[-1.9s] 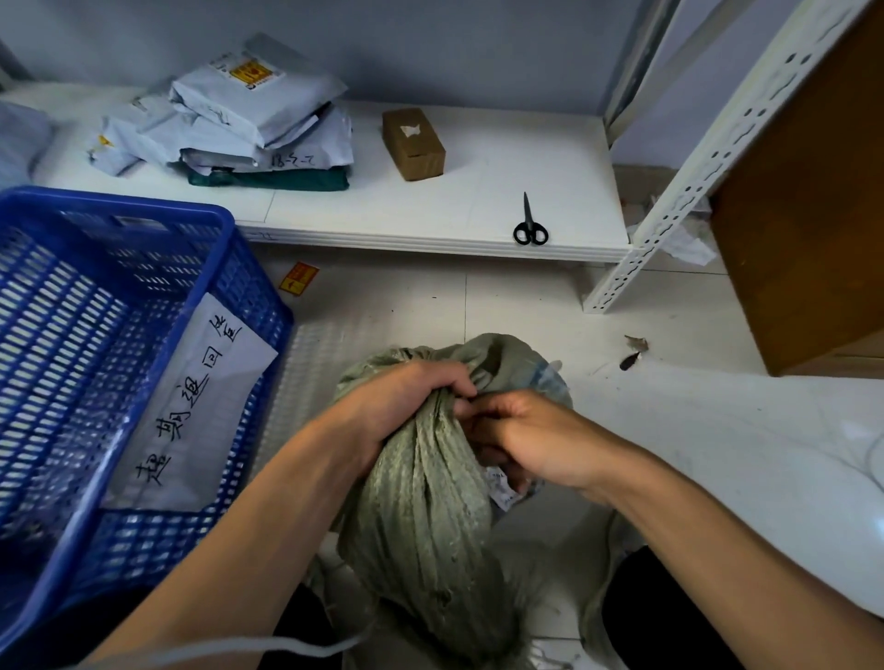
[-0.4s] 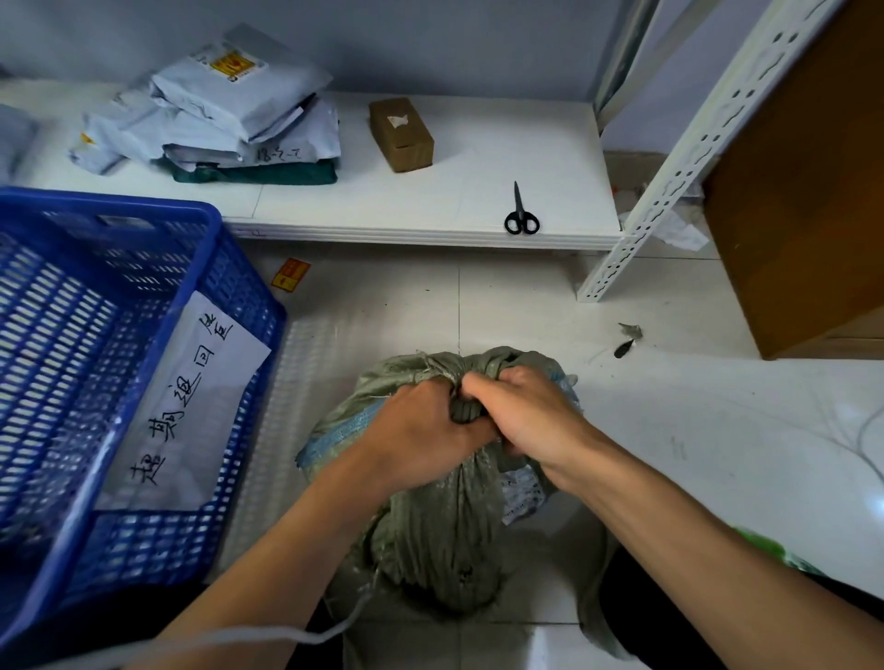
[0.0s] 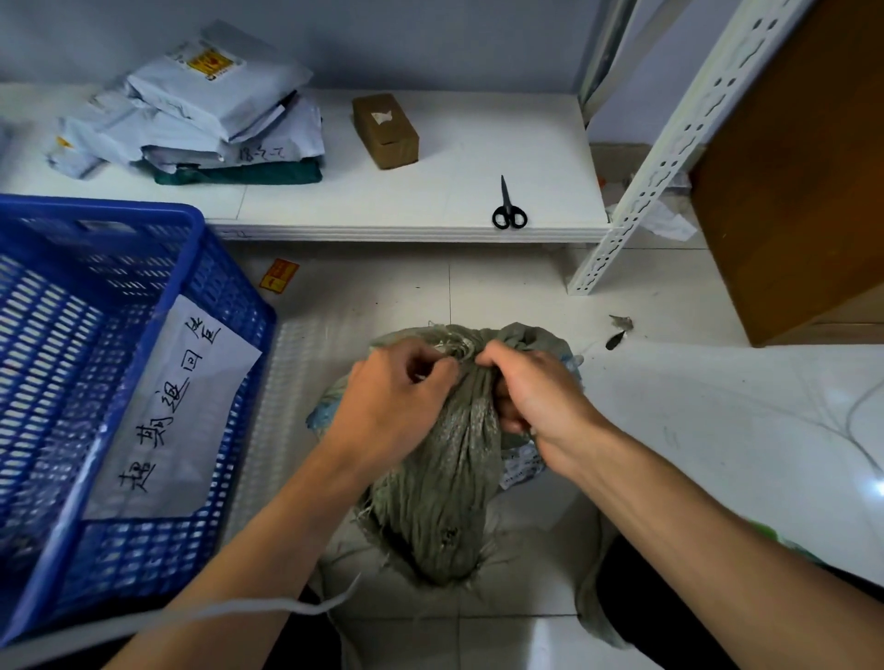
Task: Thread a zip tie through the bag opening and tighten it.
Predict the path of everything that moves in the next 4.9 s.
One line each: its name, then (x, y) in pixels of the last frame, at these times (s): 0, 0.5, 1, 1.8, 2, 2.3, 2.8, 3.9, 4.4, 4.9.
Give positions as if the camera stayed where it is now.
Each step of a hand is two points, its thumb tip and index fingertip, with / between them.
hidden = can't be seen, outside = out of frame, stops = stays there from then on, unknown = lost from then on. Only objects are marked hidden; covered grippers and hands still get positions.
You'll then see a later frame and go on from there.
green woven sack: (442, 456) (435, 449) (450, 461) (457, 489) (449, 497) (437, 496) (436, 487) (441, 483) (456, 465) (447, 470)
white zip tie: (449, 348) (423, 334) (436, 342) (455, 354) (459, 357) (456, 367) hidden (475, 359) (473, 352) (468, 332)
left hand: (456, 353)/(449, 368) (431, 335)/(438, 360) (441, 350)/(446, 343) (441, 348)/(458, 362) (449, 369)/(461, 381) (444, 382)/(458, 396) (426, 349)/(444, 363) (433, 348)/(446, 363) (431, 332)/(425, 377) (446, 336)/(423, 375)
right hand: (476, 358)/(486, 376) (460, 361)/(477, 382) (464, 365)/(483, 393) (447, 373)/(458, 416) (444, 394)/(471, 433) (464, 432)/(459, 446) (462, 383)/(463, 389) (479, 340)/(474, 344) (479, 334)/(475, 347) (495, 337)/(500, 348)

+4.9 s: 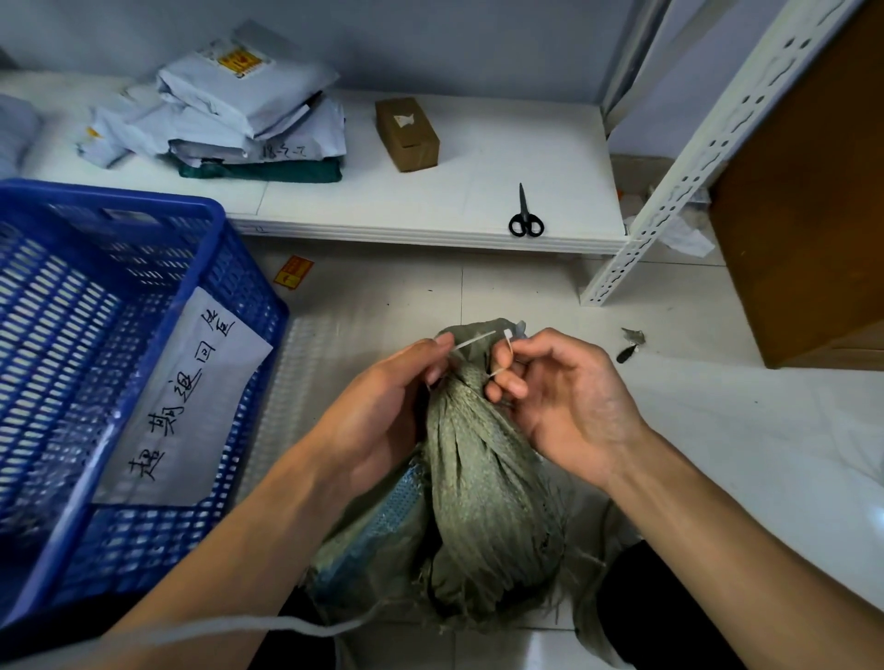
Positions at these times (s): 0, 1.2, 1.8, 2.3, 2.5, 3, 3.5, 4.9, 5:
green woven sack: (456, 477) (467, 470) (469, 472) (467, 472) (468, 472) (471, 464) (474, 458) (472, 505) (476, 508)
left hand: (461, 342)/(436, 381) (469, 341)/(453, 383) (470, 342)/(445, 380) (468, 342)/(447, 380) (466, 342)/(445, 380) (465, 342)/(444, 384) (472, 348)/(451, 391) (486, 397)/(484, 438) (477, 409)/(476, 447)
right hand: (511, 346)/(515, 357) (510, 342)/(517, 353) (510, 340)/(519, 353) (505, 341)/(513, 353) (503, 344)/(515, 351) (509, 340)/(511, 353) (504, 345)/(513, 350) (482, 415)/(473, 429) (482, 427)/(474, 441)

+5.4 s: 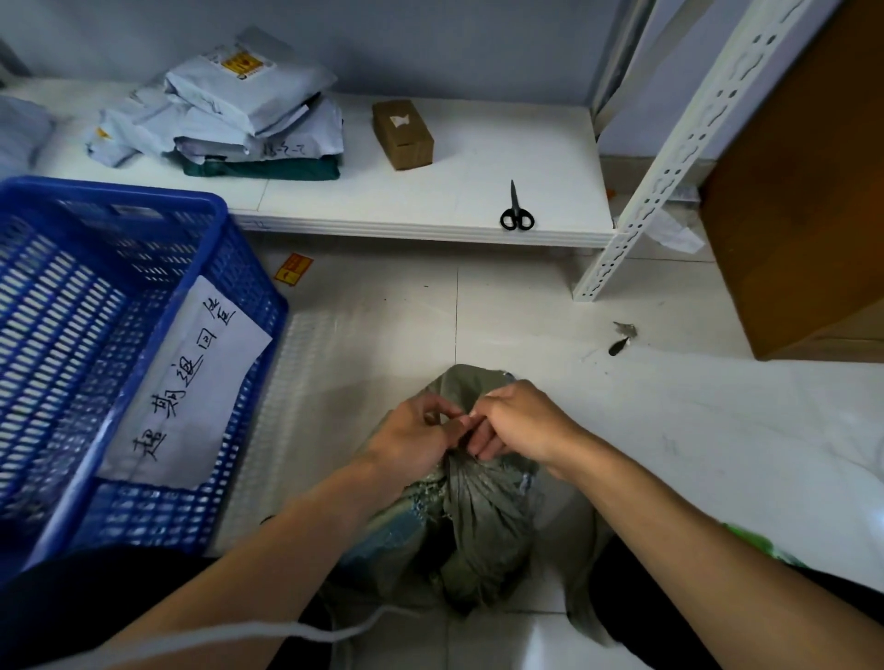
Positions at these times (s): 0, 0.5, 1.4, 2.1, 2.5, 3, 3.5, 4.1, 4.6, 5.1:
green woven sack: (463, 490) (461, 489) (458, 491) (432, 478) (442, 464) (456, 458) (445, 454) (444, 446) (438, 435) (436, 445)
white zip tie: (463, 419) (474, 410) (461, 411) (461, 370) (479, 352) (472, 337) (474, 340) (503, 344) (494, 347) (517, 322)
left hand: (475, 414)/(468, 415) (468, 419)/(469, 425) (461, 421)/(453, 438) (463, 372)/(443, 402) (470, 358)/(462, 378) (463, 338)/(463, 359) (473, 339)/(468, 362) (445, 364)/(446, 377) (465, 348)/(467, 383) (465, 339)/(491, 386)
right hand: (483, 405)/(468, 425) (491, 391)/(485, 418) (467, 388)/(467, 419) (452, 425)/(455, 419) (465, 386)/(470, 385) (460, 375)/(467, 372) (459, 371)/(469, 385) (484, 354)/(475, 386) (481, 351)/(479, 384) (481, 330)/(478, 366)

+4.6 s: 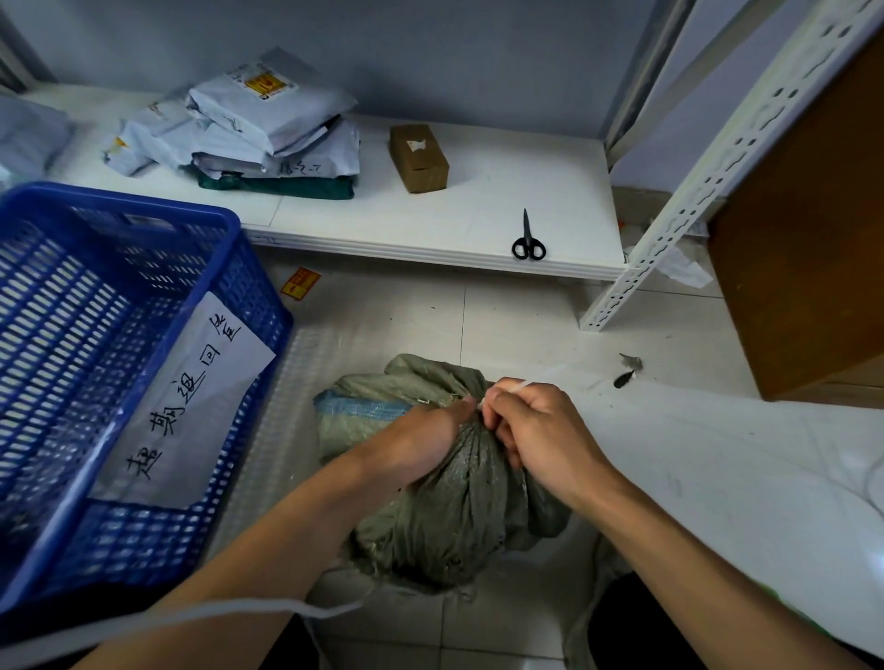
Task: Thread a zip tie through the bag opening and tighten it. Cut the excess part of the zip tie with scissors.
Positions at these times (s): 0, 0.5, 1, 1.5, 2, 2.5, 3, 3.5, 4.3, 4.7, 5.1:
green woven sack: (445, 477) (443, 490) (451, 475) (429, 431) (395, 380) (415, 373) (429, 390) (425, 390) (404, 474) (395, 635) outside
white zip tie: (508, 391) (534, 368) (543, 361) (465, 285) (411, 261) (418, 264) (429, 276) (431, 276) (428, 310) (383, 380) (306, 450)
black-handled scissors: (528, 239) (528, 239) (528, 239) (528, 239) (528, 239) (528, 239) (527, 237) (524, 251) (486, 370) (436, 513) (396, 608)
left hand: (477, 389)/(477, 422) (479, 380)/(502, 429) (486, 376)/(501, 406) (445, 329)/(444, 363) (407, 285)/(424, 315) (420, 290)/(437, 323) (429, 310)/(446, 337) (433, 315)/(444, 341) (466, 340)/(426, 373) (469, 530)/(428, 497) (413, 615)/(420, 613)
right hand: (494, 393)/(492, 429) (495, 373)/(492, 412) (500, 368)/(497, 405) (523, 322)/(507, 335) (502, 297)/(495, 306) (508, 275)/(516, 260) (513, 269)/(517, 246) (537, 282)/(535, 267) (500, 440)/(486, 413) (463, 623)/(441, 620) outside

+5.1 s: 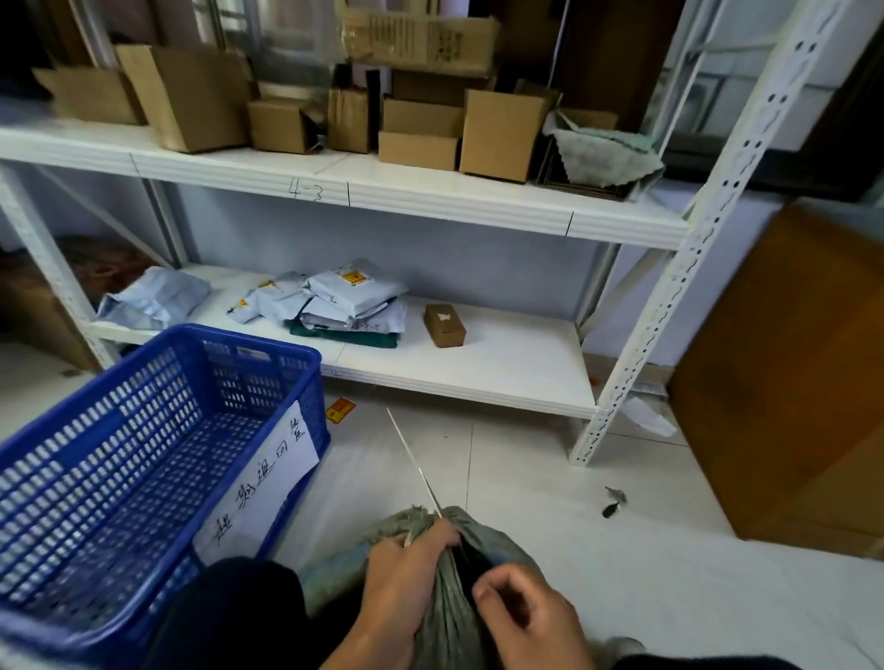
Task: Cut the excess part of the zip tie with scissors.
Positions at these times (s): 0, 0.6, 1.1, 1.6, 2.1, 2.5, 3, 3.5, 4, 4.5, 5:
green woven sack: (445, 587) (442, 571) (449, 583) (446, 571) (433, 574) (384, 534) (399, 560) (411, 569) stops
white zip tie: (409, 453) (435, 435) (439, 434) (443, 434) (447, 434) (481, 478) (503, 487) (500, 488) (494, 487) stops
black-handled scissors: (453, 536) (480, 530) (469, 508) (475, 518) (489, 534) (486, 534) (498, 514) (500, 521) stops
left hand: (460, 547)/(462, 558) (467, 520)/(458, 543) (471, 521)/(460, 548) (434, 486)/(467, 537) (448, 505)/(465, 522) (459, 494)/(446, 499) (473, 501)/(458, 505) stops
right hand: (467, 598)/(472, 597) (475, 566)/(467, 560) (475, 561)/(472, 555) (477, 567)/(498, 579) (480, 559)/(506, 577) (480, 553)/(493, 581) (495, 529)/(490, 562) (495, 540)/(503, 574) (493, 540)/(506, 574) (493, 546)/(504, 560) (493, 549)/(506, 570)

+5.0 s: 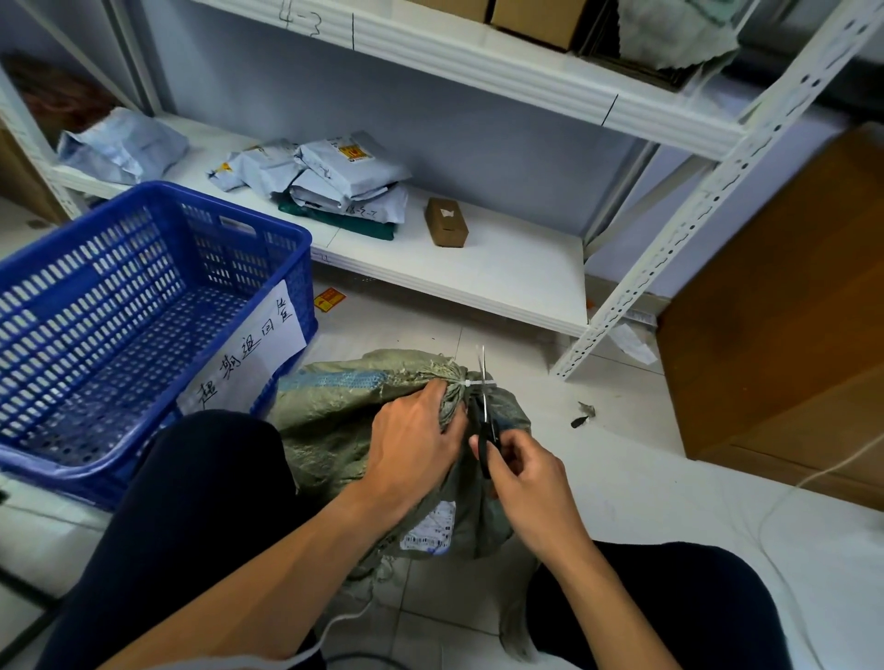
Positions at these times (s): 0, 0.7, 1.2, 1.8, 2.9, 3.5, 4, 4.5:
green woven sack: (387, 442) (400, 441) (399, 447) (395, 449) (394, 454) stops
white zip tie: (478, 383) (481, 390) (479, 388) (477, 389) (470, 390) (476, 399) (474, 399) (462, 397)
left hand: (462, 394)/(448, 394) (465, 408)/(452, 409) (462, 399)/(448, 404) (465, 402)/(448, 404) (461, 403)/(444, 402) (467, 410)/(449, 412) (465, 411)/(449, 414) (455, 406)/(438, 409)
right hand: (474, 437)/(483, 456) (478, 434)/(490, 466) (476, 441)/(492, 474) (477, 439)/(489, 476) (484, 440)/(504, 431) (479, 447)/(512, 441) stops

